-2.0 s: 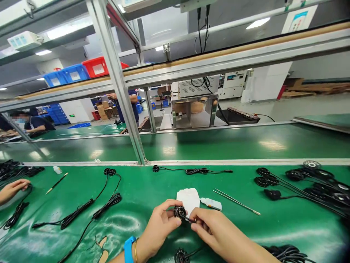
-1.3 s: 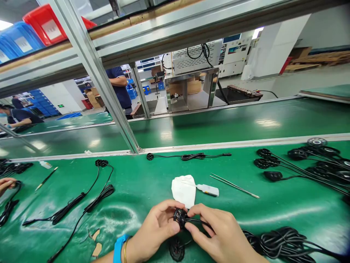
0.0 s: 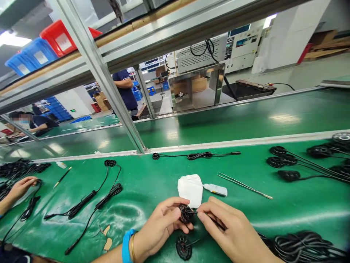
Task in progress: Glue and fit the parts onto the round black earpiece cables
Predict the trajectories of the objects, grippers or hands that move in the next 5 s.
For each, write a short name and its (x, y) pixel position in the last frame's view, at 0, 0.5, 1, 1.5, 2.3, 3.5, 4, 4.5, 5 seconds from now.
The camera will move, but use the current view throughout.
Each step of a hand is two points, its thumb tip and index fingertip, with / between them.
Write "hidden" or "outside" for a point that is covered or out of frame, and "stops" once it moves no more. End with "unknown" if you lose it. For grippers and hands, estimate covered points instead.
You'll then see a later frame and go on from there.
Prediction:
round black earpiece with cable: (185, 213) (182, 219) (183, 223) (183, 216) (186, 216) (184, 218) (184, 219) (186, 219) (186, 220)
left hand: (181, 211)/(188, 202) (177, 203)/(192, 213) (180, 209)/(193, 217) (182, 211)/(190, 209) (187, 218)/(192, 204) (189, 223)/(194, 210) (187, 223)/(193, 209) (188, 225)/(192, 203) (189, 226)/(193, 204)
right hand: (201, 214)/(199, 219) (201, 218)/(199, 222) (202, 223)/(199, 222) (203, 225)/(199, 227) (199, 225)/(199, 230) (198, 221)/(197, 227) (198, 223)/(195, 226) (200, 222)/(201, 233) (201, 222)/(203, 231)

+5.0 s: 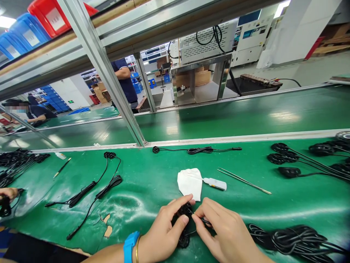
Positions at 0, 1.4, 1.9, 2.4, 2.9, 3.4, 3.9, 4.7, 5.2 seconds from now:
left hand: (188, 217)/(192, 197) (187, 213)/(190, 194) (187, 215)/(191, 195) (188, 213)/(191, 193) (189, 215)/(192, 195) (189, 215)/(190, 192) (189, 217)/(188, 196) (195, 221)/(189, 199) (192, 224)/(189, 205)
right hand: (200, 214)/(201, 222) (197, 210)/(196, 213) (196, 214)/(197, 222) (198, 211)/(193, 206) (199, 213)/(198, 219) stops

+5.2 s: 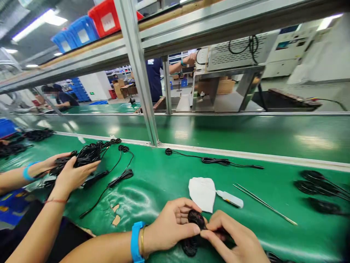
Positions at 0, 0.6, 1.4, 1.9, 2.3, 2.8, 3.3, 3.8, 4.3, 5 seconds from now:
round black earpiece with cable: (196, 220) (196, 215) (196, 214) (195, 213) (196, 213) (194, 209) stops
small white glue bottle: (231, 199) (235, 195) (238, 196) (236, 198) (232, 199) (238, 197) (238, 196) (242, 196) (257, 205) (253, 237)
left hand: (205, 233)/(201, 213) (206, 225)/(199, 208) (205, 224)/(199, 207) (205, 225)/(199, 208) (205, 224)/(198, 207) (202, 217)/(195, 203) (202, 220)/(196, 204) (202, 220)/(196, 206) (201, 218)/(193, 203) (202, 217)/(195, 205)
right hand: (204, 229)/(210, 235) (228, 194)/(226, 190) (229, 196)/(229, 187) (228, 198)/(227, 187) (226, 200)/(222, 188) (230, 198)/(227, 186) (230, 198)/(230, 188) (233, 196)/(234, 186) (246, 202)/(245, 196) (237, 229)/(236, 219)

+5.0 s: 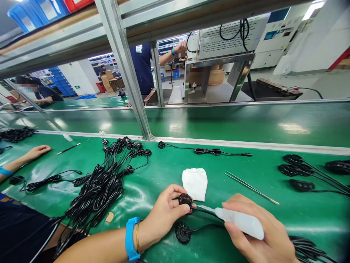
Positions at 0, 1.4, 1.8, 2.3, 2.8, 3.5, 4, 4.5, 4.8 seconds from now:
round black earpiece with cable: (185, 201) (186, 203) (186, 204) (188, 205) (187, 206) (186, 208) (185, 202) (185, 205) (186, 206)
small white glue bottle: (242, 222) (226, 185) (220, 189) stops
long metal tweezers: (252, 188) (252, 188) (252, 188) (252, 188) (252, 188) (252, 188) (252, 188) (252, 188) (235, 185)
left hand: (193, 207)/(187, 195) (194, 208)/(187, 198) (195, 212)/(188, 199) (194, 212)/(189, 198) (191, 215)/(189, 201) (188, 218)/(190, 203) (194, 214)/(191, 195) (191, 218)/(191, 200) (191, 219)/(192, 202)
right hand: (227, 216)/(225, 207) (218, 184)/(218, 177) (214, 190)/(213, 180) (201, 213)/(198, 215) (200, 214)/(198, 217) (198, 213)/(202, 217) (197, 213)/(198, 217) (236, 182)/(237, 176) (239, 184)/(237, 181)

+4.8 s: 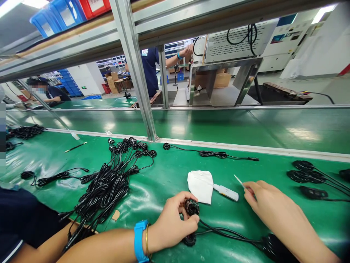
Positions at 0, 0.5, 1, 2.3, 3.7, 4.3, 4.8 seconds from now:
round black earpiece with cable: (191, 207) (190, 207) (190, 208) (190, 206) (192, 204) (188, 212) (185, 219)
long metal tweezers: (244, 187) (231, 218) (229, 226) (217, 218) (277, 194) stops
left hand: (197, 221)/(198, 204) (198, 219)/(198, 203) (198, 219)/(198, 204) (200, 217)/(197, 206) (197, 213)/(196, 199) (195, 216)/(204, 210) (178, 181)/(176, 165)
right hand: (246, 188)/(244, 185) (227, 219)/(223, 218) (214, 223)/(208, 221) (208, 215)/(204, 216) (209, 214)/(206, 217) (209, 220)/(205, 225) (204, 217)/(201, 216)

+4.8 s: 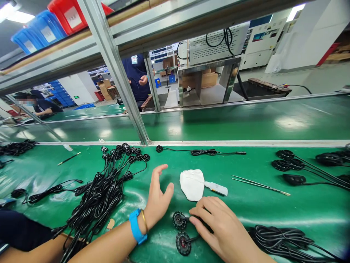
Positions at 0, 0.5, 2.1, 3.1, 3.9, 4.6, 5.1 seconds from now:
round black earpiece with cable: (159, 149) (159, 151) (187, 195) (191, 194) (193, 193) (192, 197) (193, 198)
long metal tweezers: (261, 185) (261, 185) (261, 185) (261, 185) (251, 177) (243, 198) (242, 224)
left hand: (170, 183)/(167, 167) (162, 154)/(162, 149) (192, 204)/(195, 188) (195, 206)/(193, 185) (191, 197)/(195, 185) (200, 210)/(200, 190) (201, 212)/(199, 190)
right hand: (195, 215)/(192, 215) (205, 199)/(203, 200) unknown

